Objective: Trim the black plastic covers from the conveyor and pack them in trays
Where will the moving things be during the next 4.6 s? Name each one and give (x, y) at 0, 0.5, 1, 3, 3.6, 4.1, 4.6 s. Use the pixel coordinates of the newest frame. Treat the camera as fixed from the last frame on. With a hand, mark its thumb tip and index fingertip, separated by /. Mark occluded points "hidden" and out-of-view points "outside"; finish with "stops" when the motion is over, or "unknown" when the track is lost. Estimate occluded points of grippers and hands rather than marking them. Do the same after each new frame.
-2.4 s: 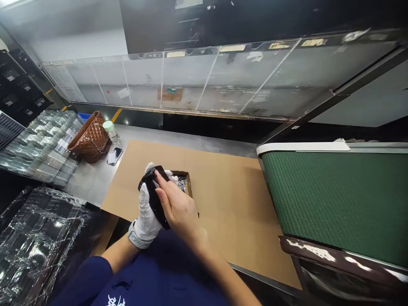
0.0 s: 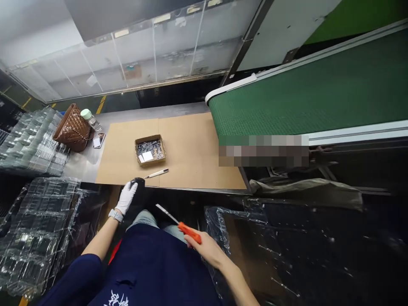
black ribbed plastic cover: (137, 184) (113, 188) (159, 197) hidden hidden hidden hidden
black ribbed plastic cover: hidden outside outside outside (156, 144) (108, 155) (100, 160)
orange air blow gun: (188, 232) (158, 220) (228, 232) (232, 227) stops
left hand: (137, 184)/(136, 182) (114, 179)/(116, 179) (170, 194)/(171, 191) (202, 174)/(197, 174) (151, 138)/(163, 134) (106, 150)/(113, 146) (98, 158)/(104, 152)
right hand: (186, 234)/(183, 238) (152, 223)/(154, 226) (220, 232)/(224, 226) outside (167, 160)/(160, 161) (117, 164)/(128, 151) (114, 162)/(117, 156)

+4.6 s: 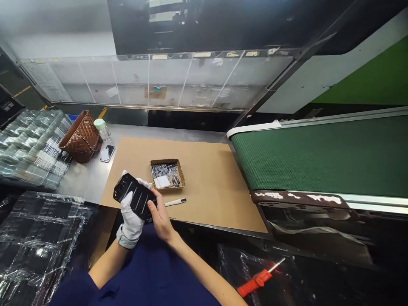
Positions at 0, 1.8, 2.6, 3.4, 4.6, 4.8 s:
black ribbed plastic cover: (136, 197) (146, 202) (140, 202) (162, 197) stops
slim silver utility knife: (174, 202) (174, 202) (176, 197) (171, 186) stops
right hand: (150, 200)/(147, 187) (161, 209)/(156, 198) (174, 201)/(170, 195) (171, 189)/(163, 172) (169, 188)/(157, 172) (169, 188)/(157, 172)

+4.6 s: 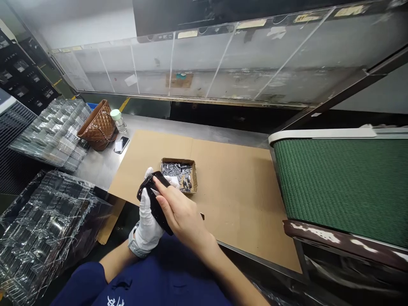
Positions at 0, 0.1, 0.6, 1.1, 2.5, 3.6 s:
black ribbed plastic cover: (157, 201) (157, 202) (149, 202) (151, 206) hidden (124, 174)
slim silver utility knife: (158, 194) (158, 195) (176, 190) (171, 204) stops
white sponge pad: (173, 181) (173, 181) (173, 181) (168, 182) (133, 185) (127, 183)
left hand: (139, 189)/(157, 184) (139, 189)/(155, 182) (124, 185)/(142, 174) (152, 210)/(150, 210) unknown
right hand: (159, 198)/(151, 177) (158, 197)/(150, 177) (171, 191)/(165, 181) (170, 183)/(174, 178) (138, 197)/(131, 185) (138, 191)/(133, 179)

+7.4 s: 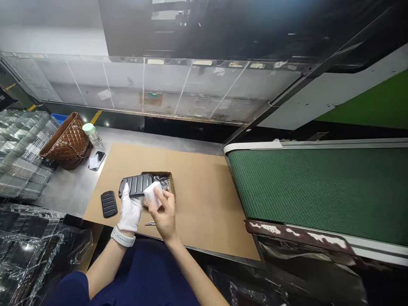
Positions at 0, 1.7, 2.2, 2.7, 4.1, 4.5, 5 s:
black ribbed plastic cover: hidden (138, 195) (127, 202) hidden (138, 212) (140, 213) (142, 212)
slim silver utility knife: (152, 224) (152, 224) (152, 224) (152, 224) (143, 202) (144, 202) (149, 197)
white sponge pad: (153, 195) (156, 186) stops
right hand: (153, 196)/(154, 184) (144, 199)/(140, 196) (141, 206)/(141, 192) (133, 225)/(130, 223) (143, 204)/(137, 189) (144, 205)/(137, 190) (146, 202)/(140, 190)

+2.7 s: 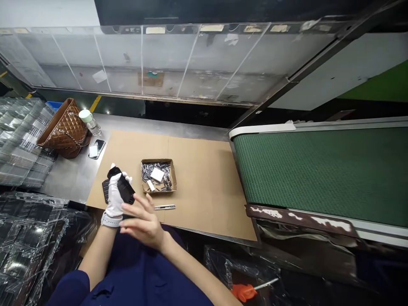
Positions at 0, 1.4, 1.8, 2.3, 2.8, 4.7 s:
black ribbed plastic cover: hidden (136, 200) (138, 200) (140, 200) (139, 201) (142, 243)
slim silver utility knife: (164, 207) (139, 191) (141, 190) (146, 185) (138, 188) hidden
right hand: (133, 212)/(130, 210) (141, 192)/(134, 176) (142, 192)/(134, 178) (144, 190)/(138, 178) (139, 190)/(132, 173) unknown

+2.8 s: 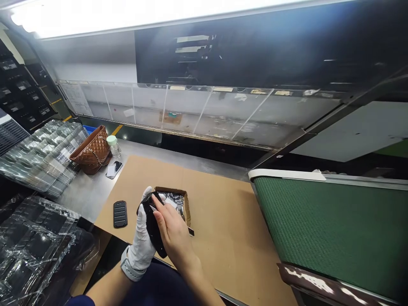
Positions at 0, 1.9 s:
black ribbed plastic cover: (154, 224) (146, 283)
left hand: (140, 205)/(147, 194) (156, 255)/(163, 260)

